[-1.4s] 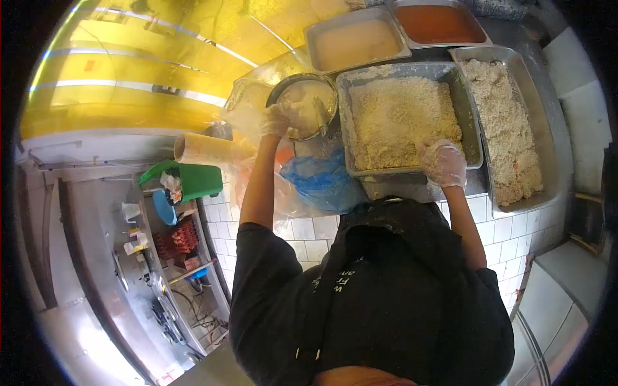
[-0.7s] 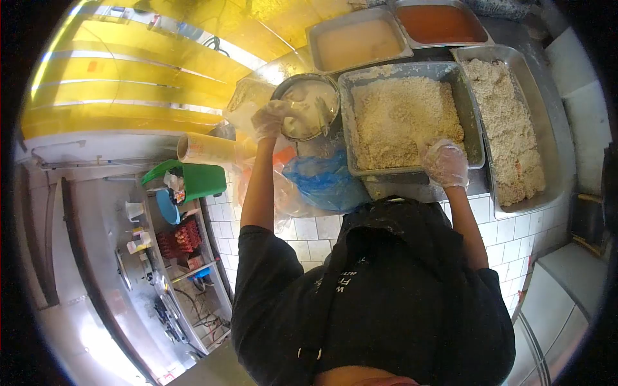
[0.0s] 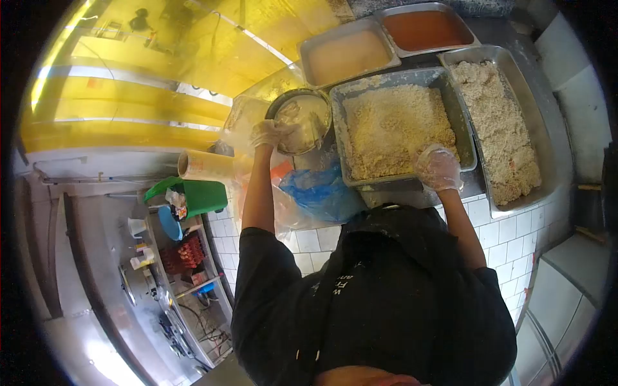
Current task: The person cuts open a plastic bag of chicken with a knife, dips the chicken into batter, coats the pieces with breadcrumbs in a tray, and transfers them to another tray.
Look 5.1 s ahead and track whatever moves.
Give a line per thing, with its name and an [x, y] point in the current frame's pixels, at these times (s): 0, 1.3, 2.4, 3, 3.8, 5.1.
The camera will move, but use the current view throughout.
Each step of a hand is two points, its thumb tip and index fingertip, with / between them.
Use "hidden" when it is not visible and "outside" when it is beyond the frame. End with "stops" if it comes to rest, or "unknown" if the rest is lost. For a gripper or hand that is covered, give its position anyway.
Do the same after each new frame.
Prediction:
chicken piece: [287, 129] [391, 118] hidden hidden hidden [388, 105]
left hand: [285, 128]/[275, 126] [376, 154]/[366, 160] stops
right hand: [414, 156]/[428, 159] [410, 153]/[407, 142] [380, 146]/[388, 139] [411, 143]/[415, 132] [397, 113]/[391, 121] [385, 110]/[391, 102]

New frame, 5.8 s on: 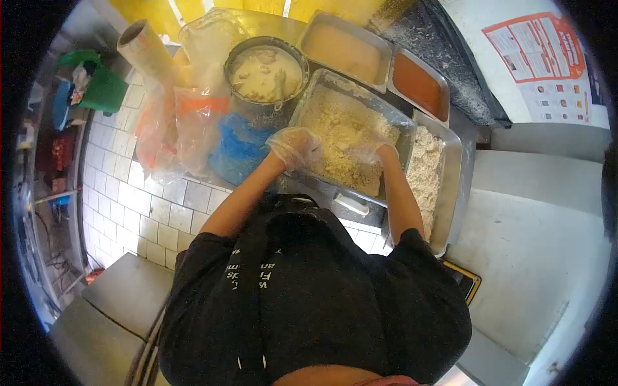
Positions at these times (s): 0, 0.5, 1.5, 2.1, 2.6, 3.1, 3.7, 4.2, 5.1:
chicken piece: hidden hidden hidden hidden hidden [392, 153] [451, 227] [445, 223] [429, 232]
left hand: [319, 151]/[307, 150] [319, 153]/[308, 151] [318, 152]/[307, 149] [318, 151]/[307, 147] [318, 153]/[309, 150] [321, 155]/[309, 150] [299, 159]/[299, 145] [319, 154]/[312, 149] [265, 74]/[274, 56]
right hand: [346, 147]/[356, 150] [347, 171]/[356, 167] [357, 120]/[347, 117] [318, 127]/[330, 128] [355, 160]/[367, 149] [377, 148]/[387, 152] [448, 226]/[451, 233] [436, 232]/[440, 230] [358, 173]/[363, 185]

